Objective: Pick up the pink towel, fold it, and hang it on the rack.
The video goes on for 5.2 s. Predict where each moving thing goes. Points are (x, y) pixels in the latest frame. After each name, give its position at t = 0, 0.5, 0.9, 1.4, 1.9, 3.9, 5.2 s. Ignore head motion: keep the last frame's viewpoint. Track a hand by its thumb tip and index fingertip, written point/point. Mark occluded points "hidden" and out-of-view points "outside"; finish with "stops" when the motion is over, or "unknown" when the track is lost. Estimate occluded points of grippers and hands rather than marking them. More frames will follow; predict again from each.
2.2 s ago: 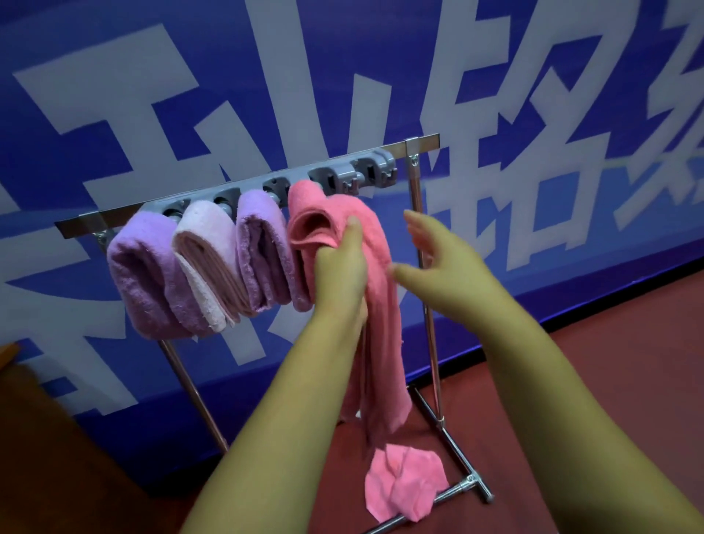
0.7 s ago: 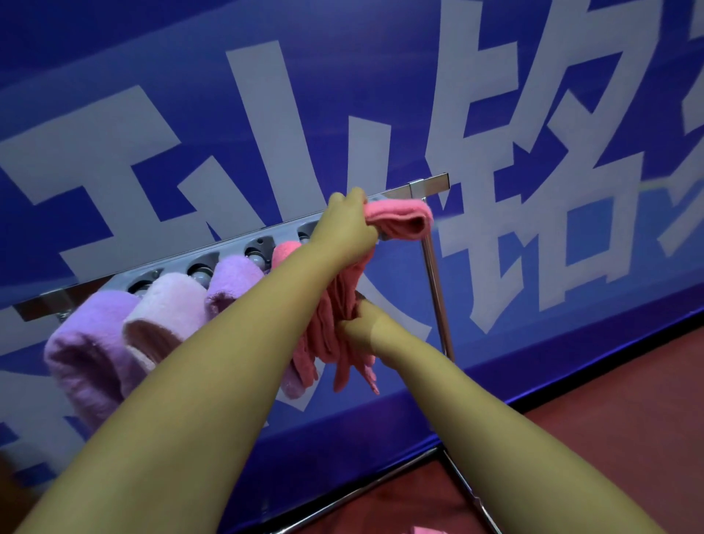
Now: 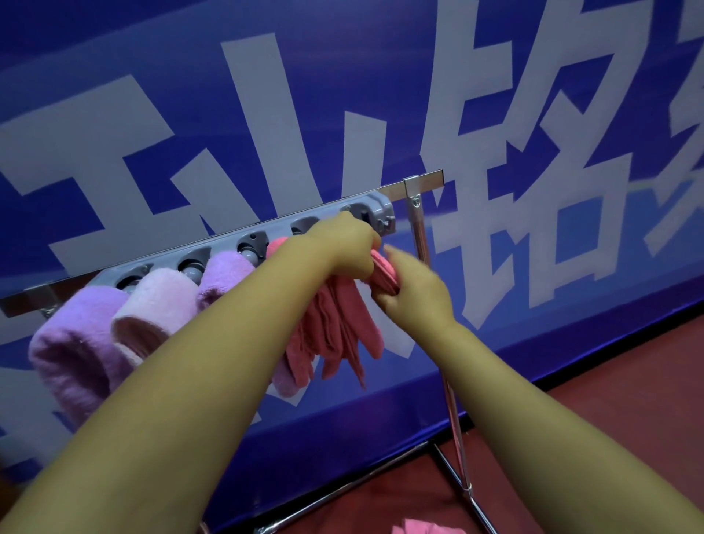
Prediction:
pink towel: (354, 303) (338, 269) (315, 295) (309, 304) (315, 277) (298, 404) (298, 404)
pink towel: (427, 527) (427, 527) (427, 527) (427, 527) (427, 527) outside outside
left hand: (363, 261)/(367, 261) (356, 280)/(321, 244) (324, 235)/(317, 220) (319, 241)/(327, 221) (340, 296)/(327, 268) outside outside
right hand: (378, 284)/(382, 262) (367, 277)/(374, 235) (372, 251)/(355, 230) (368, 243)/(356, 210) (363, 289)/(356, 264) outside outside

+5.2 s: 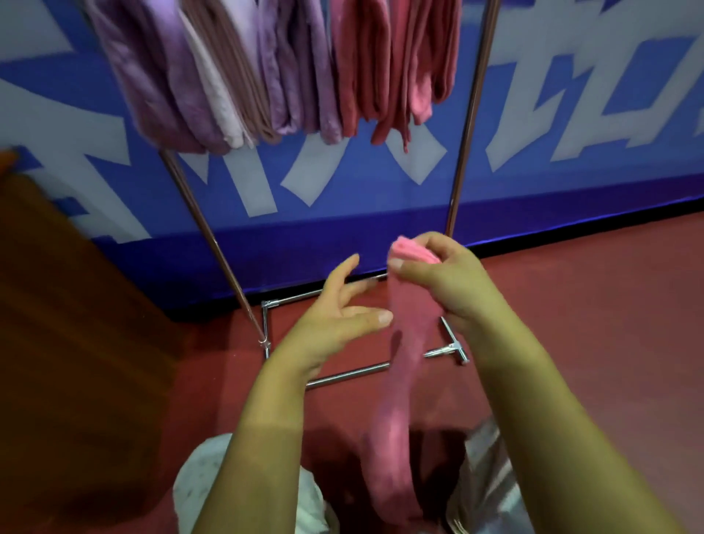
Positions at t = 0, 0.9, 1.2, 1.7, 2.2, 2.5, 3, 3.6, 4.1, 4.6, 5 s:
pink towel: (401, 374) (394, 198) (388, 217) (392, 211) (402, 218) (409, 290) (407, 237) (414, 246) (394, 202) (399, 213) (422, 177)
left hand: (388, 317)/(366, 257) (367, 136)/(355, 105) (371, 128)/(360, 97) (387, 278)/(371, 234) (410, 354)/(410, 333) (413, 312)/(417, 293) (397, 201)/(413, 185) (386, 184)/(396, 186) (372, 131)/(381, 121) (349, 152)/(344, 145) (396, 176)/(397, 144)
right hand: (389, 262)/(398, 257) (382, 144)/(399, 117) (379, 140)/(362, 135) (366, 63)/(351, 68) (399, 45)/(381, 51) (441, 129)/(424, 143) (437, 180)/(393, 223) (399, 135)/(386, 155) (431, 100)/(400, 170) (375, 145)/(373, 141) (398, 113)/(387, 113)

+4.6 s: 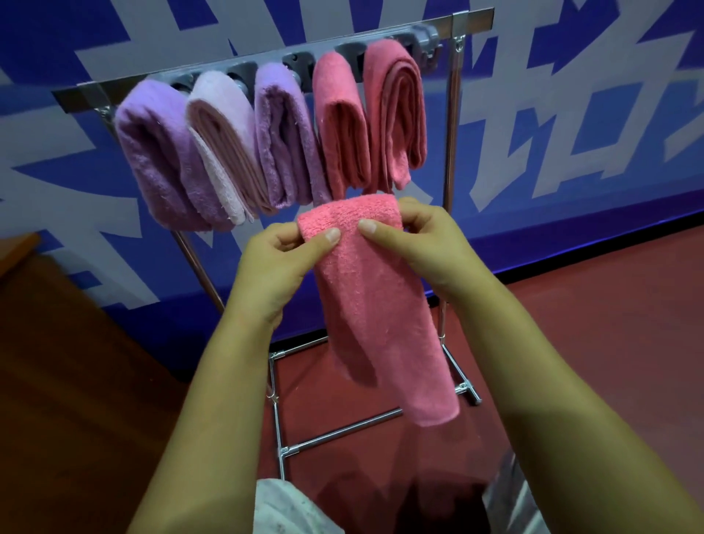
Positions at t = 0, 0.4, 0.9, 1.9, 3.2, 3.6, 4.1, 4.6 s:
pink towel: (376, 303) (387, 288) (423, 254) (461, 7) (443, 42) (442, 38) (430, 38) (444, 68)
left hand: (338, 231)/(333, 225) (379, 251)/(377, 225) (434, 152)/(439, 126) (443, 29)/outside (416, 54)/(414, 9) (459, 89)/(468, 91) (403, 105)/(415, 86) (461, 108)/(459, 112)
right hand: (359, 225)/(357, 221) (374, 202)/(365, 205) (409, 210)/(394, 190) outside outside/(471, 9) outside/(468, 1) outside/(464, 8) (479, 68)/(437, 78)

